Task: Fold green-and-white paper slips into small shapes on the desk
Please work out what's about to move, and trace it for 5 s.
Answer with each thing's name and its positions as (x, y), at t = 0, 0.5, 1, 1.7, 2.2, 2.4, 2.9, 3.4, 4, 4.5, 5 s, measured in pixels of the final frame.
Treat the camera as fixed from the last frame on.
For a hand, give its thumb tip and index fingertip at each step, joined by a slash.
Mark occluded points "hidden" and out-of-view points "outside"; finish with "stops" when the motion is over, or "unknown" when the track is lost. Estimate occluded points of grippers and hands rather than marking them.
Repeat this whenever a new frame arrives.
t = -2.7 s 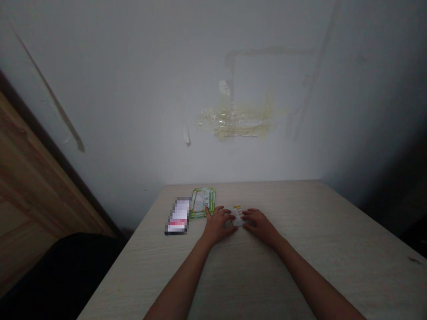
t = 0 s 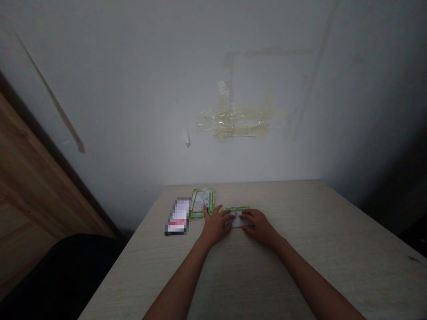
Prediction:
right hand: (245, 228)/(240, 217) (244, 227)/(241, 217) (244, 227)/(240, 217) (246, 222)/(245, 220) (246, 216)/(245, 213) (245, 216)/(244, 214) (246, 220)/(243, 217) (245, 220)/(243, 218) (246, 219)/(243, 215) (243, 221)/(240, 218) (247, 216)/(245, 212)

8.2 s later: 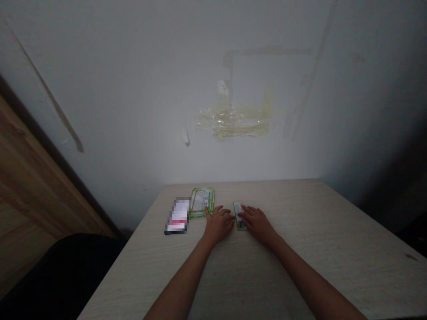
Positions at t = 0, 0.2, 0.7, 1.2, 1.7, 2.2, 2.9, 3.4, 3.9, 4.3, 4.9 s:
left hand: (234, 222)/(236, 219) (233, 222)/(236, 219) (234, 222)/(236, 219) (234, 223)/(237, 219) (232, 218)/(237, 213) (235, 218)/(238, 215) (236, 219)/(237, 217) (236, 219)/(237, 216) (237, 217)/(239, 215) (239, 213)/(237, 216) (239, 219)/(238, 216)
right hand: (243, 221)/(238, 215) (243, 220)/(238, 215) (243, 221)/(238, 215) (243, 221)/(238, 215) (243, 221)/(237, 214) (244, 218)/(238, 214) (246, 216)/(241, 214) (250, 216)/(245, 212) (250, 214)/(247, 213) (249, 215)/(247, 214) (248, 211)/(247, 211)

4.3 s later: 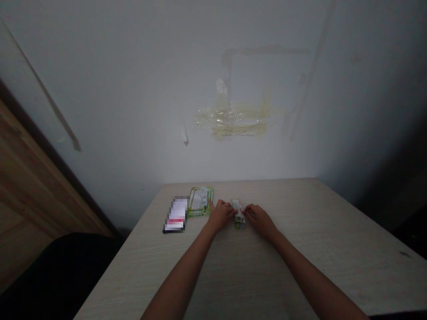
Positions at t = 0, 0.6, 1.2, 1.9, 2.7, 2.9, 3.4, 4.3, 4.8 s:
right hand: (247, 214)/(245, 213) (246, 210)/(246, 210) (245, 204)/(244, 204) (245, 202)/(244, 202) (244, 212)/(246, 209) (245, 213)/(246, 210) (247, 215)/(246, 215) (250, 224)/(247, 223) (249, 225)/(246, 224)

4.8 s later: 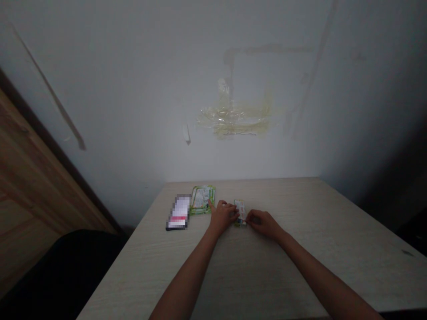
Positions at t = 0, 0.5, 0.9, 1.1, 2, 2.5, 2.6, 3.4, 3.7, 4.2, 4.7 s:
right hand: (250, 223)/(248, 222) (250, 222)/(246, 220) (251, 224)/(247, 224) (251, 225)/(247, 225) (248, 222)/(247, 219) (247, 220)/(247, 219) (247, 219)/(247, 217) (243, 207)/(243, 206) (242, 203)/(242, 202) (241, 199)/(241, 198) (242, 197)/(243, 197)

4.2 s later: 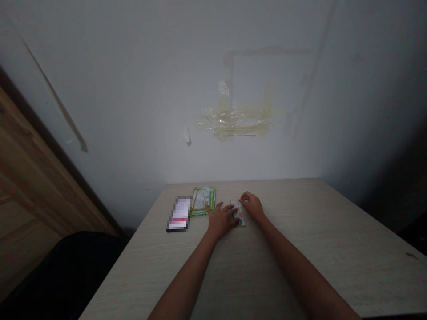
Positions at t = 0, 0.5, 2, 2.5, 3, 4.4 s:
right hand: (241, 200)/(241, 199) (242, 199)/(243, 199) (241, 207)/(241, 209) (242, 213)/(242, 214) (244, 219)/(243, 221) (245, 224)/(245, 224)

